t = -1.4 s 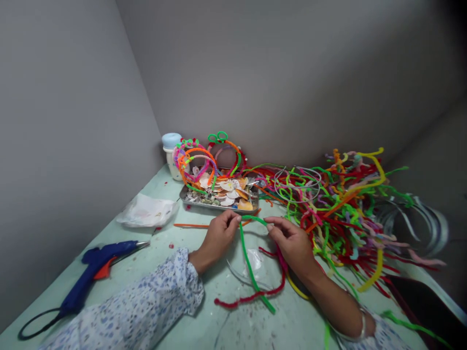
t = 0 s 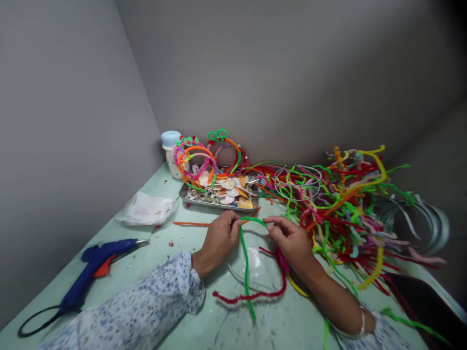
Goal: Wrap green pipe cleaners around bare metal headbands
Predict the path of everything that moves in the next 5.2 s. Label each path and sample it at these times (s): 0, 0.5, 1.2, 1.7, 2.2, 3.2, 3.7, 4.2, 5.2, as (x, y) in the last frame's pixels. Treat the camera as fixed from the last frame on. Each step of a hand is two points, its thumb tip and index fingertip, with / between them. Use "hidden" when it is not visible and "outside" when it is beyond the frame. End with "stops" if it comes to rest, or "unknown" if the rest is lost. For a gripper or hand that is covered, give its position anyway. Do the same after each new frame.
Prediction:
metal headband: (258, 221) (259, 221) (260, 222) (259, 221) (254, 224) (255, 226) (254, 227) (254, 227) (239, 194)
green pipe cleaner: (247, 260) (245, 260) (239, 258) (243, 258) (257, 270) (255, 275) (247, 273) (238, 268) (246, 239)
dark red pipe cleaner: (263, 294) (263, 294) (263, 294) (263, 294) (284, 308) (296, 306) (295, 302) (289, 300) (261, 293)
left hand: (240, 221)/(242, 225) (241, 221)/(242, 227) (240, 223)/(242, 225) (248, 221)/(248, 225) (250, 227)/(255, 231) (252, 229)/(252, 234) (253, 229)/(248, 239) (251, 228)/(246, 235) (234, 207)/(231, 207)
right hand: (268, 226)/(264, 222) (268, 227)/(262, 222) (269, 227)/(264, 222) (265, 225)/(261, 222) (267, 225)/(261, 225) (265, 226)/(259, 227) (265, 226)/(260, 227) (265, 226)/(259, 227) (285, 217)/(284, 207)

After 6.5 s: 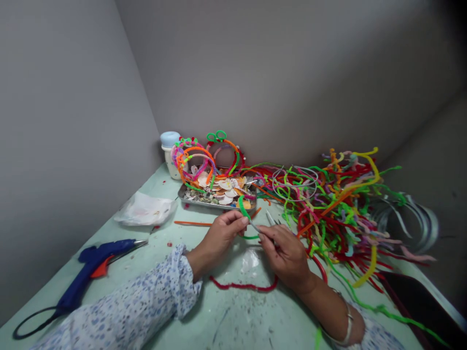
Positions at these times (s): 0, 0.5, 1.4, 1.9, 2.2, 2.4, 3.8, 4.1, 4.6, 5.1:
green pipe cleaner: (250, 238) (243, 242) (233, 250) (233, 246) (232, 248) (234, 250) (250, 260) (260, 260) (269, 249) (266, 256)
dark red pipe cleaner: (258, 289) (258, 289) (258, 289) (255, 299) (255, 301) (258, 306) (286, 313) (293, 311) (312, 318) (320, 323)
left hand: (249, 220)/(245, 227) (247, 219)/(242, 228) (245, 218)/(243, 229) (246, 221)/(249, 219) (250, 222)/(252, 222) (249, 222)/(252, 220) (251, 223)/(250, 222) stops

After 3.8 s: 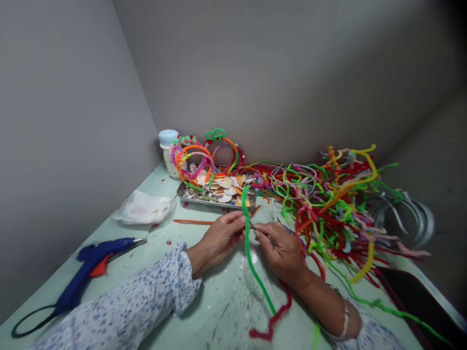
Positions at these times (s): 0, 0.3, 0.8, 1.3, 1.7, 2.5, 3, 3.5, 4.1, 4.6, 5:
green pipe cleaner: (249, 257) (259, 257) (268, 246) (265, 252) (272, 245) (272, 245) (275, 241) (273, 241) (276, 238) stops
dark red pipe cleaner: (285, 308) (292, 306) (310, 313) (318, 318) (315, 316) (316, 317) (314, 318) stops
left hand: (250, 220)/(249, 219) (248, 219)/(249, 221) (249, 219)/(249, 223) (250, 219)/(250, 221) (248, 218)/(248, 223) (248, 218)/(248, 222) (247, 219)/(246, 224) (244, 219)/(242, 225) (243, 219)/(242, 225) (245, 218)/(244, 224) (246, 218)/(245, 223)
right hand: (258, 233)/(250, 230) (257, 234)/(249, 231) (257, 234)/(249, 235) (258, 233)/(248, 232) (258, 235)/(252, 238) (259, 235)/(253, 239) (259, 235)/(253, 235) (258, 236)/(250, 232) (258, 236)/(247, 224) stops

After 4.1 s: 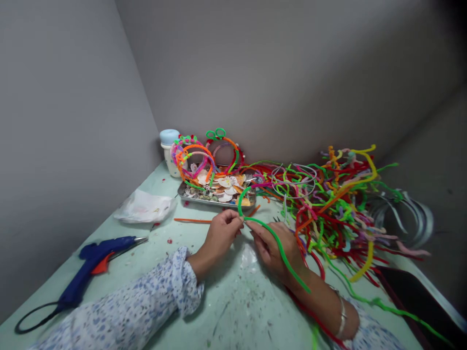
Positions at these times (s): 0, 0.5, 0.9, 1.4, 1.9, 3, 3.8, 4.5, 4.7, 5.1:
green pipe cleaner: (277, 237) (277, 237) (278, 236) (278, 225) (278, 225) (266, 221) (261, 220) (255, 221) (251, 224) (251, 229)
dark red pipe cleaner: (312, 316) (312, 316) (312, 315) (315, 316) (325, 317) stops
left hand: (244, 218)/(242, 224) (245, 217)/(244, 223) (246, 217)/(246, 222) (244, 212)/(245, 222) (245, 214)/(248, 219) (249, 216)/(253, 221) (249, 216)/(251, 226) (248, 216)/(251, 224) (249, 216)/(250, 225) (248, 217)/(247, 227)

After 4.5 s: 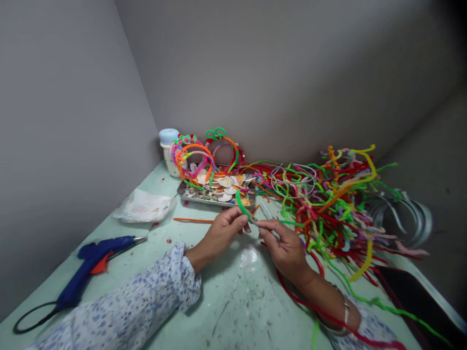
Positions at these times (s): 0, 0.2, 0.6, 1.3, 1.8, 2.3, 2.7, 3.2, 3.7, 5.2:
green pipe cleaner: (255, 221) (251, 224) (250, 228) (250, 229) (250, 232) (249, 234) (248, 237) (232, 255) (237, 253) (247, 258)
left hand: (248, 216)/(251, 224) (249, 216)/(250, 225) (248, 216)/(247, 226) (248, 216)/(245, 226) (248, 216)/(244, 226) (248, 215)/(242, 227) stops

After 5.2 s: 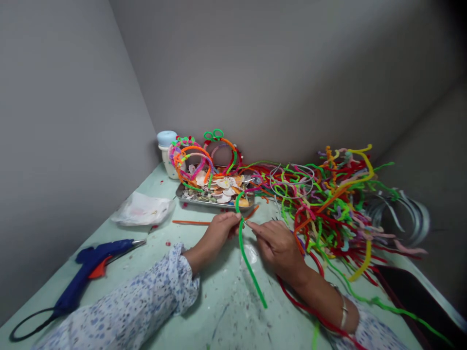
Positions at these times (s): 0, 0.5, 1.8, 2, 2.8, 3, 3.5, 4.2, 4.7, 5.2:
green pipe cleaner: (246, 260) (254, 257) (258, 253) (264, 254) (273, 235) (272, 235) (274, 226) (273, 224) (274, 220) (274, 220)
dark red pipe cleaner: (320, 318) (318, 314) (306, 308) (306, 307) (300, 307) (299, 307) (300, 307) stops
left hand: (242, 217)/(237, 229) (247, 221)/(246, 222) (247, 220)/(246, 222) (246, 220)/(246, 223) (243, 221)/(242, 226) (243, 222)/(240, 228) (242, 221)/(240, 227) (244, 217)/(242, 223) stops

